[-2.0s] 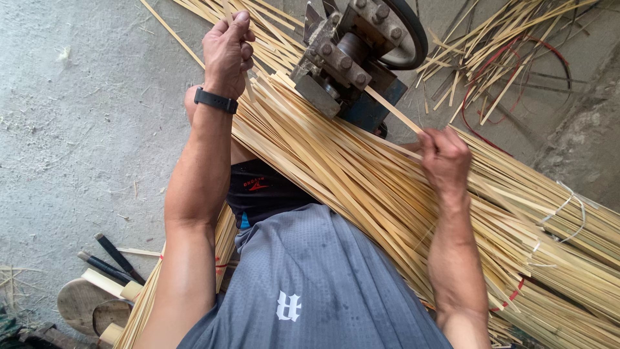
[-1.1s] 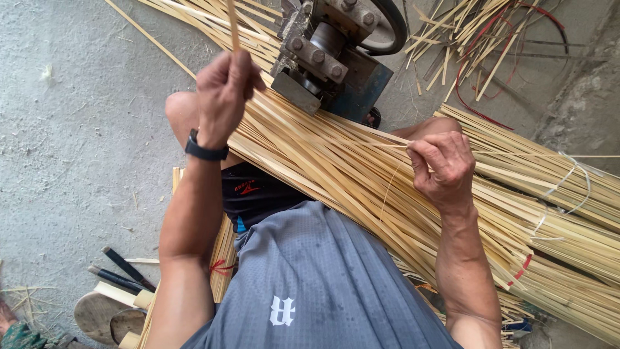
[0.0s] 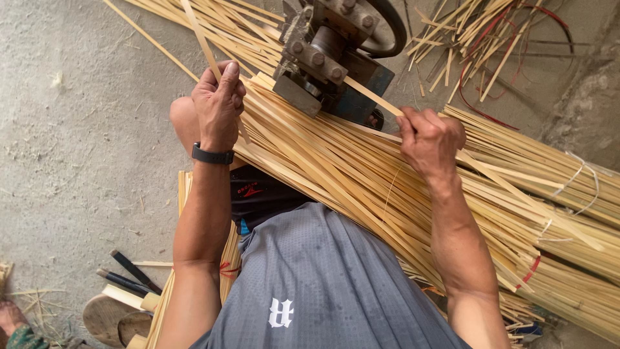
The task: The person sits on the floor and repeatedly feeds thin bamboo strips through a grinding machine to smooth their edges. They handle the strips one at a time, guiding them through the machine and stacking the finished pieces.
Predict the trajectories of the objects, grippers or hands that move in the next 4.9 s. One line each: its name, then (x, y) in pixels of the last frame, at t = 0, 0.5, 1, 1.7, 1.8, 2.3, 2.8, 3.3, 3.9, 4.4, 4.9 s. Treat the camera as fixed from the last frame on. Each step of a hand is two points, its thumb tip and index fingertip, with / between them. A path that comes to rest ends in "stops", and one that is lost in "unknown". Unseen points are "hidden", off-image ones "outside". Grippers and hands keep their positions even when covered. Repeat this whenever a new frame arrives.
small bunch of bamboo strips: (208, 56) (209, 48) (214, 43) (222, 41) (224, 38) (229, 37) (225, 34) (222, 36) (229, 39) (228, 36) (219, 43)
thin bamboo strip: (450, 148) (278, 29) hidden hidden hidden hidden hidden hidden hidden hidden hidden
thin bamboo strip: hidden hidden (483, 174) (463, 152) (455, 149) hidden hidden hidden hidden hidden hidden
thin bamboo strip: hidden hidden hidden hidden hidden hidden (482, 158) (380, 104) hidden hidden hidden
thin bamboo strip: hidden hidden hidden hidden hidden hidden hidden hidden hidden (480, 165) (382, 107)
left hand: (231, 66)/(238, 68) (234, 63)/(238, 62) (237, 54)/(240, 55) (242, 45)/(245, 46) (243, 42)/(246, 44) (249, 42)/(252, 45) (247, 41)/(249, 42) (244, 44)/(246, 47) (250, 44)/(254, 46) (249, 40)/(253, 43) (239, 45)/(242, 47)
right hand: (397, 118)/(402, 112) (404, 126)/(407, 129) (455, 165)/(462, 164) (440, 137)/(443, 135) (430, 131)/(432, 131) (382, 146)/(384, 142) (468, 148)/(473, 147) (411, 122)/(415, 122) (369, 140)/(370, 141) (469, 148)/(469, 154) (413, 127)/(416, 128)

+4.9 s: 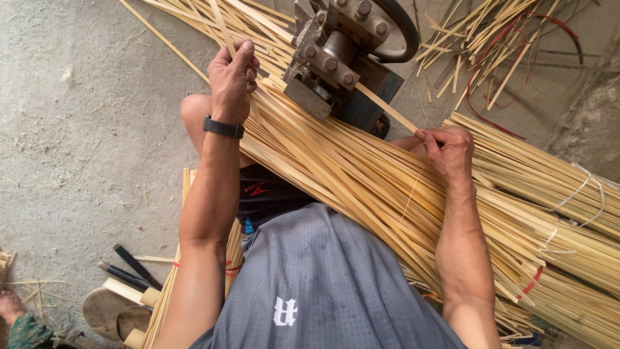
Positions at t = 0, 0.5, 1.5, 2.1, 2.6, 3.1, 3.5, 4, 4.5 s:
small bunch of bamboo strips: (228, 41) (238, 41) (229, 39) (231, 35) (230, 34) (246, 26) (246, 16) (187, 19) (181, 17)
thin bamboo strip: hidden hidden hidden (462, 166) (483, 167) (371, 99) (249, 21) hidden hidden
thin bamboo strip: hidden hidden hidden hidden hidden hidden hidden (446, 176) (476, 166)
left hand: (247, 43)/(250, 45) (257, 43)/(261, 44) (250, 48)/(252, 48) (252, 43)/(255, 42) (251, 40)/(254, 40) (269, 20)/(262, 26) (269, 20)/(266, 26) (180, 1)/outside outside/(188, 2)
right hand: (418, 130)/(421, 131) (374, 148)/(377, 143) (420, 141)/(421, 130) (443, 162)/(446, 157) (470, 153)/(478, 162) (427, 137)/(431, 141) (375, 160)/(381, 155) (442, 175)/(443, 171) (476, 163)/(482, 166)

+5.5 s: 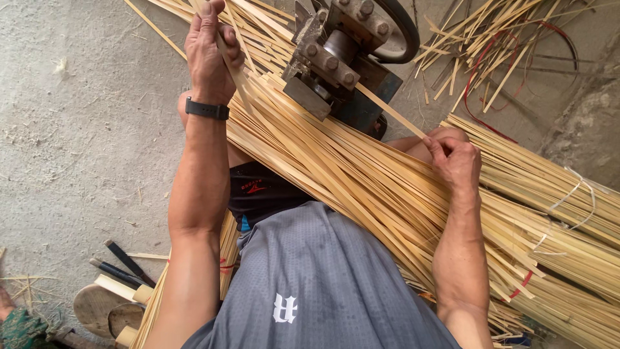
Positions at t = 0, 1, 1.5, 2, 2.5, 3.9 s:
small bunch of bamboo strips: (211, 24) (227, 22) (229, 21) (242, 20) (248, 15) (220, 21)
thin bamboo strip: hidden hidden (487, 174) (371, 102) (268, 22) hidden
left hand: (206, 10)/(221, 7) (237, 13)/(242, 21) (239, 18)/(254, 24) (260, 10)/(267, 15) (260, 3)/(268, 9) (230, 5)/(240, 12)
right hand: (427, 139)/(434, 148) (392, 148)/(395, 142) (474, 163)/(477, 166) (418, 135)/(421, 134) (371, 154)/(374, 148) (421, 133)/(424, 134)

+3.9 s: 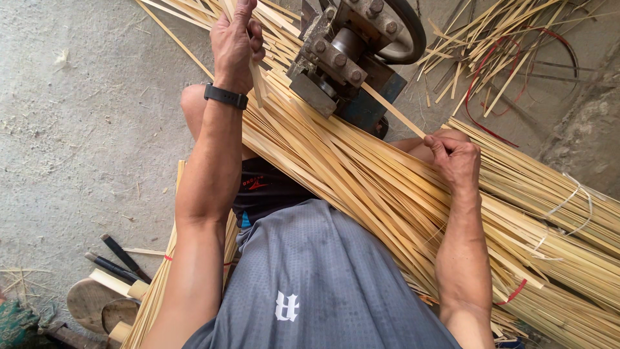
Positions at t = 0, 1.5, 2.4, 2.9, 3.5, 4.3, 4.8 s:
thin bamboo strip: hidden hidden (481, 169) (447, 150) (278, 17) hidden hidden
thin bamboo strip: hidden hidden hidden hidden hidden (447, 151) (386, 101)
left hand: outside/(254, 7) (248, 7)/(264, 13) (255, 11)/(267, 15) (260, 14)/(272, 18) (259, 15)/(268, 21) (262, 17)/(272, 23) (265, 17)/(269, 26)
right hand: (428, 137)/(430, 138) (408, 120)/(408, 120) (427, 131)/(433, 132) (399, 120)/(402, 112) (384, 143)/(387, 138) (404, 118)/(406, 115) (410, 123)/(411, 123)

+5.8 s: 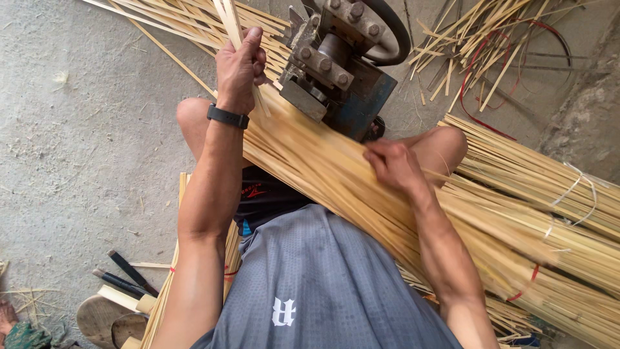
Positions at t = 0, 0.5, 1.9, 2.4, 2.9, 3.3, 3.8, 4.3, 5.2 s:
small bunch of bamboo strips: (234, 34) (225, 25) (231, 37) (235, 40) (229, 40) (261, 30) (250, 20) (205, 20) (249, 31)
thin bamboo strip: hidden hidden (467, 172) (458, 152) (379, 107) (357, 93) (256, 19) hidden hidden
thin bamboo strip: hidden hidden hidden hidden hidden hidden hidden (453, 170) (363, 98)
left hand: (256, 30)/(259, 35) (244, 17)/(251, 17) (251, 33)/(257, 35) (256, 37)/(261, 37) (247, 40)/(252, 38) (277, 33)/(283, 33) (266, 20)/(271, 20) outside (276, 17)/(271, 25)
right hand: (368, 153)/(365, 147) (445, 163)/(448, 159) (434, 162)/(433, 160) (441, 142)/(447, 141) (413, 133)/(417, 136) (411, 135)/(415, 142) (381, 149)/(381, 145) (435, 163)/(436, 162) (408, 131)/(412, 130)

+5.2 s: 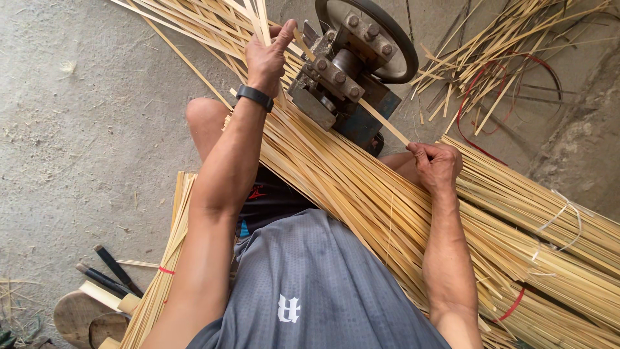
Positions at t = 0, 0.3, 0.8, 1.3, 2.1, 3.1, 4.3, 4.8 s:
small bunch of bamboo strips: (263, 34) (268, 38) (202, 20) (216, 19) (272, 27) (239, 28) (245, 27) (245, 31)
thin bamboo strip: (368, 109) (275, 34) hidden hidden hidden hidden hidden hidden
thin bamboo strip: hidden hidden (452, 188) (468, 183) (300, 48) hidden hidden hidden
thin bamboo strip: hidden hidden hidden hidden hidden (433, 198) (414, 143) (281, 40)
left hand: (291, 23)/(285, 30) (288, 38)/(289, 45) (209, 9)/(213, 12) (221, 8)/(237, 11) (287, 23)/(293, 32) (242, 4)/(250, 16) (263, 17)/(263, 29) (260, 22)/(259, 38)
right hand: (410, 143)/(413, 142) (379, 167)/(382, 159) (442, 184)/(442, 180) (458, 170)/(461, 173) (405, 157)/(404, 155) (412, 191)/(414, 184) (409, 142)/(411, 138) (431, 184)/(427, 174)

